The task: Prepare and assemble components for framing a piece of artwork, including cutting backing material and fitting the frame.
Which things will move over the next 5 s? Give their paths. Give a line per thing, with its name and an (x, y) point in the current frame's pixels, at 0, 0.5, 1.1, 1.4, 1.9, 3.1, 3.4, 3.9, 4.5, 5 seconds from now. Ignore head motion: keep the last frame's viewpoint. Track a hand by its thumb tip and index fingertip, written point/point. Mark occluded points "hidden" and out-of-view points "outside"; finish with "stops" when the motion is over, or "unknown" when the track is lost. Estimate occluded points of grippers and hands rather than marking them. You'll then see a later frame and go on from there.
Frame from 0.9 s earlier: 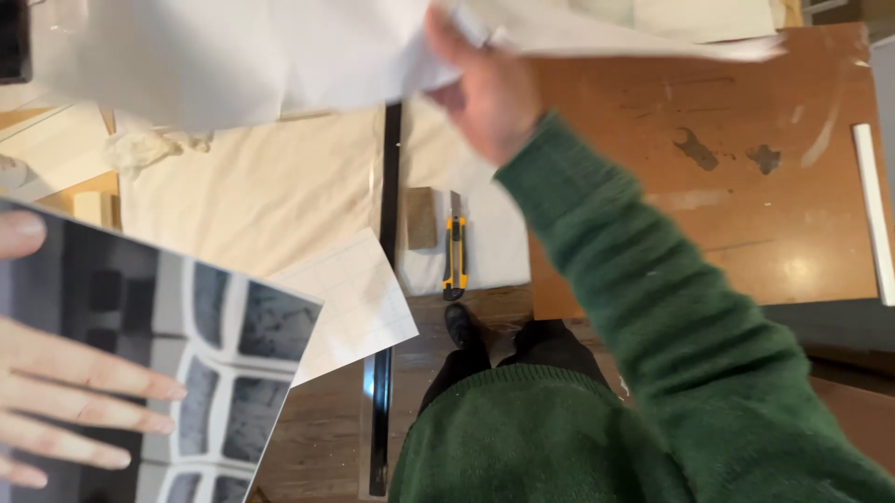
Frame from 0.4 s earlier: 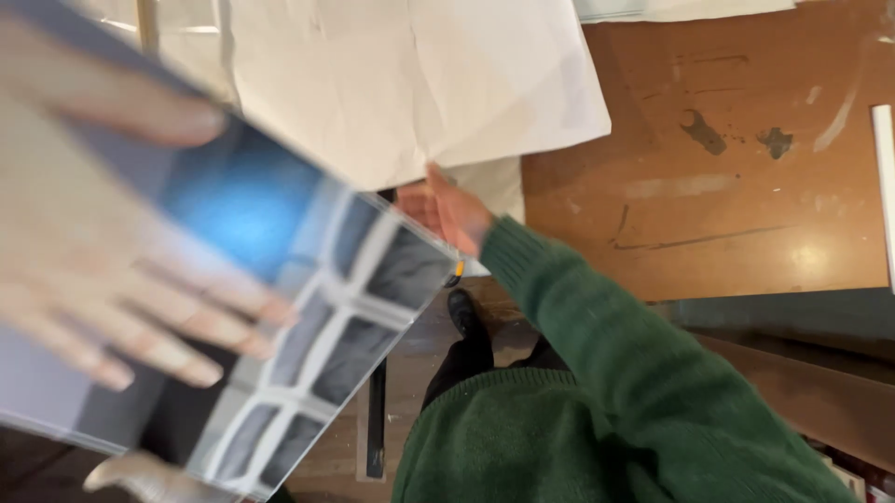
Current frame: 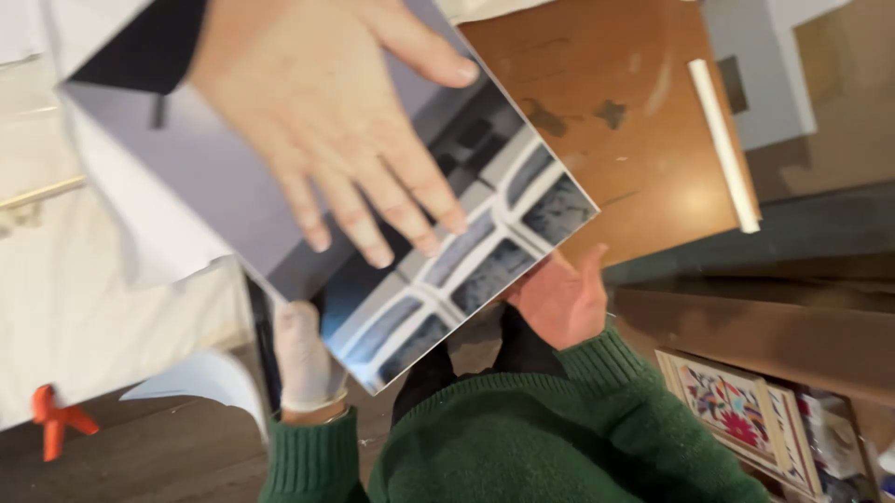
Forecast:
photo print of a hand: (333, 147) (557, 164) (547, 194) (495, 192) (487, 211) (496, 195) (500, 194) (484, 180) stops
large white paper sheet with blue tape: (133, 210) (133, 210) (133, 210) (133, 210) (133, 210) (133, 210) (133, 210) (133, 210) (193, 88) (247, 86)
yellow and black utility knife: (242, 314) (242, 314) (242, 314) (242, 314) (242, 314) (242, 314) (242, 314) hidden hidden (285, 275)
left hand: (293, 304)/(315, 292) (496, 270)/(499, 249) (460, 356)/(470, 339) (349, 343)/(346, 327) (366, 290)/(356, 271) (359, 293)/(354, 281) (355, 293)/(351, 282) (296, 264)/(292, 248) (298, 224)/(283, 172) (311, 282)/(296, 267)
right hand: (605, 241)/(510, 222) (795, 210)/(711, 186) (730, 17)/(648, 80) (656, 4)/(618, 32) (647, 200)/(621, 205) (658, 231)/(616, 230) (656, 229)/(613, 231) (669, 231)/(629, 234) (495, 193)/(479, 187) (386, 120)/(376, 114)

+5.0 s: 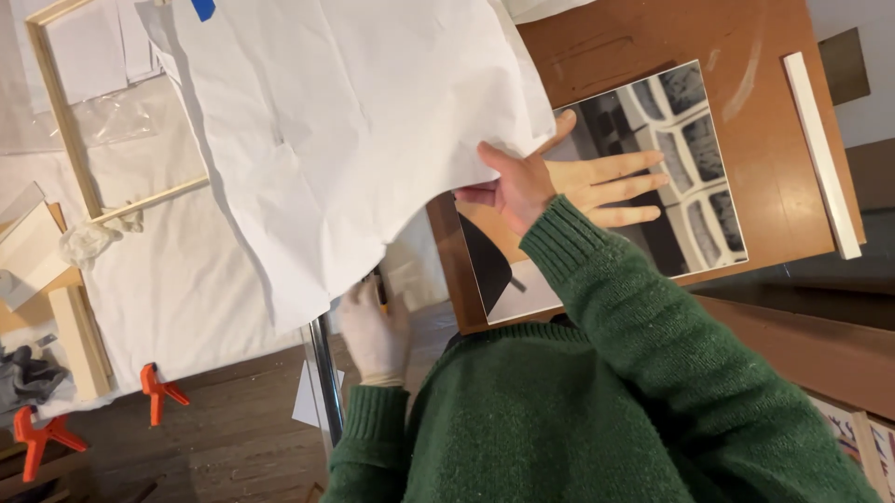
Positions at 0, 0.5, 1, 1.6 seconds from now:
large white paper sheet with blue tape: (357, 119) (493, 144) (545, 185) (542, 180)
yellow and black utility knife: (378, 284) (347, 303) (318, 322) (320, 325)
left hand: (401, 293)/(389, 279) (347, 313)/(322, 304) (364, 324)/(368, 328) (378, 327)/(371, 333)
right hand: (483, 142)/(472, 134) (595, 214)/(580, 197) (655, 306)/(642, 299) (665, 313)/(647, 318)

